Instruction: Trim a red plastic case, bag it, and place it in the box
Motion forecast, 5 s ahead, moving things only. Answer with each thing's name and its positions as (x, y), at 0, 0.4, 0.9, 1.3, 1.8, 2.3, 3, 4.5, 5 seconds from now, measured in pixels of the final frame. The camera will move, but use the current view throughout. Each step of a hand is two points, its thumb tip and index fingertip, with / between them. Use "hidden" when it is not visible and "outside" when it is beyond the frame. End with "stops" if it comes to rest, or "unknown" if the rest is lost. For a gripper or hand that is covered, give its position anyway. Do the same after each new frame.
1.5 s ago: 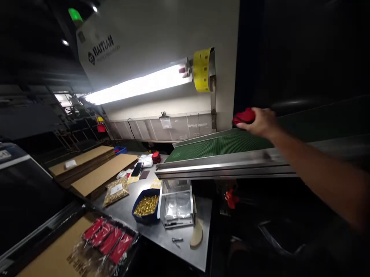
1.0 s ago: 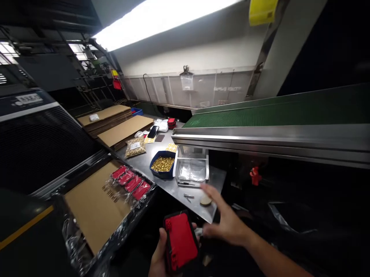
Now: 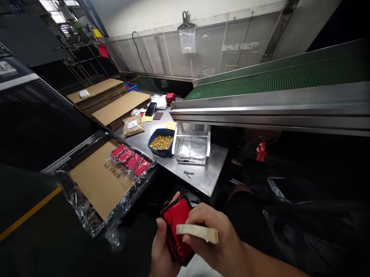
red and black plastic case: (178, 223) (178, 225) (183, 236) (186, 233) (184, 239) (186, 220) (192, 240) (179, 231) (164, 235)
beige fan-shaped scraper: (198, 232) (198, 238) (205, 220) (200, 202) (211, 172) stops
left hand: (158, 215)/(171, 197) (163, 217)/(173, 200) (161, 216)/(176, 202) (167, 213)/(183, 201) (160, 219)/(191, 213) (194, 239)/(185, 200) (206, 262)/(190, 210) (155, 209)/(172, 194) (133, 222)/(158, 203)
right hand: (189, 238)/(189, 229) (188, 240)/(187, 232) (198, 230)/(196, 220) (198, 210)/(195, 206) (211, 171)/(214, 168) (200, 205)/(192, 194) (203, 259)/(195, 211) (201, 198)/(189, 235) (190, 175)/(191, 174)

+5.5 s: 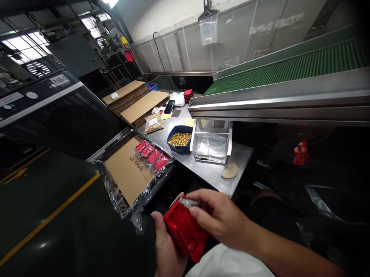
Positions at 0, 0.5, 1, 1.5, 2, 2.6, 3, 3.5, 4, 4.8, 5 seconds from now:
red and black plastic case: (184, 230) (186, 233) (194, 241) (198, 247) (205, 250) (208, 254) (206, 247) (210, 224) (214, 231) (216, 225) (218, 223)
metal nail clipper: (188, 203) (188, 224) (190, 221) (191, 223) (200, 219) (197, 221) (206, 224) (214, 193) (210, 196) (228, 186) (230, 182)
left hand: (158, 212)/(180, 198) (162, 212)/(181, 196) (170, 212)/(191, 202) (176, 211)/(196, 203) (181, 209)/(206, 210) (187, 208)/(203, 228) (184, 207)/(209, 213) (196, 222)/(194, 206) (222, 241)/(204, 210) unknown
right hand: (192, 208)/(185, 201) (193, 234)/(186, 236) (199, 231)/(192, 226) (199, 233)/(195, 230) (207, 228)/(199, 218) (206, 229)/(201, 224) (216, 238)/(209, 221) (220, 193)/(215, 201) (216, 193)/(212, 205) (230, 183)/(223, 191) (231, 182)/(225, 191)

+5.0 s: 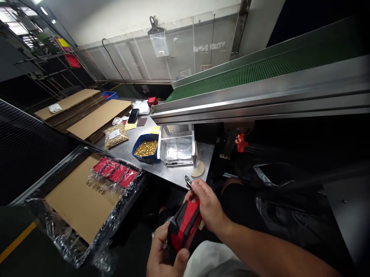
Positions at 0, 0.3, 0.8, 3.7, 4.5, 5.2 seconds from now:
red and black plastic case: (185, 225) (185, 223) (189, 259) hidden hidden outside
metal nail clipper: (189, 182) (188, 182) (171, 215) (180, 179) stops
clear plastic bag: hidden hidden hidden (173, 247) outside (207, 254)
right hand: (193, 181)/(189, 191) (192, 185)/(189, 189) (181, 217)/(175, 214) (174, 219)/(180, 240) (171, 273)/(188, 272) (193, 228)/(203, 229)

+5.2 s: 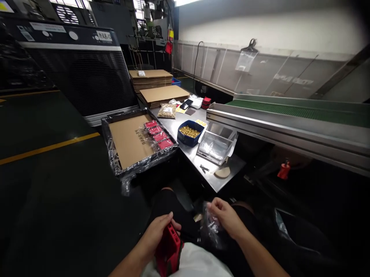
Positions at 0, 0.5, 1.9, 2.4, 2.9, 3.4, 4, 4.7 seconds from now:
red and black plastic case: (169, 249) (166, 250) (171, 244) (166, 248) (168, 245) (177, 217) (169, 210) (177, 200)
clear plastic bag: (212, 227) (206, 213) (180, 215) (175, 221) (174, 226) (172, 214) (173, 219) (180, 205)
left hand: (173, 210)/(178, 227) (161, 218)/(171, 217) (173, 214)/(176, 224) (163, 221)/(169, 231) (161, 231)/(156, 231) (174, 219)/(167, 233) (168, 203)/(169, 203) (177, 214)/(162, 194)
right hand: (206, 203)/(212, 211) (206, 194)/(206, 205) (191, 215)/(190, 214) (185, 229)/(188, 234) (181, 255)/(177, 243) (185, 215)/(185, 224) (186, 216)/(188, 214) (189, 211)/(181, 204)

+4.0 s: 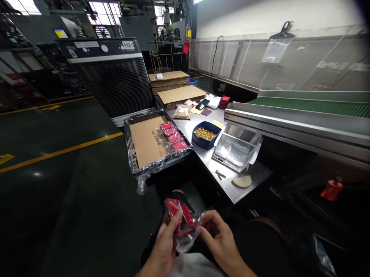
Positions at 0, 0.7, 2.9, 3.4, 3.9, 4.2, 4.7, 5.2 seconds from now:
red and black plastic case: (181, 216) (189, 206) (190, 204) (166, 164) (153, 142) (159, 124) (166, 114) (167, 118)
clear plastic bag: (184, 226) (192, 212) (194, 207) (167, 165) (153, 142) (159, 124) (165, 114) (167, 118)
left hand: (180, 209)/(181, 208) (188, 224)/(174, 198) (186, 221)/(172, 197) unknown
right hand: (199, 226)/(201, 224) (201, 223)/(194, 213) (207, 217)/(197, 205) (203, 186)/(202, 176) (209, 171)/(208, 161) (210, 170)/(207, 161) (204, 169)/(207, 160) (204, 171)/(207, 160)

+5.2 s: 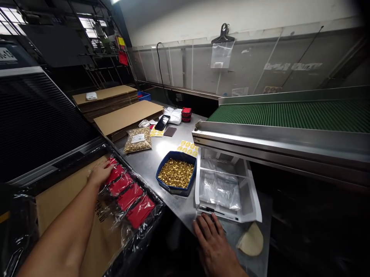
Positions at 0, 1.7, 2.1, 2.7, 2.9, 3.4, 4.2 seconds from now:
red and black plastic case: (112, 162) (99, 170) stops
clear plastic bag: (112, 162) (97, 171) stops

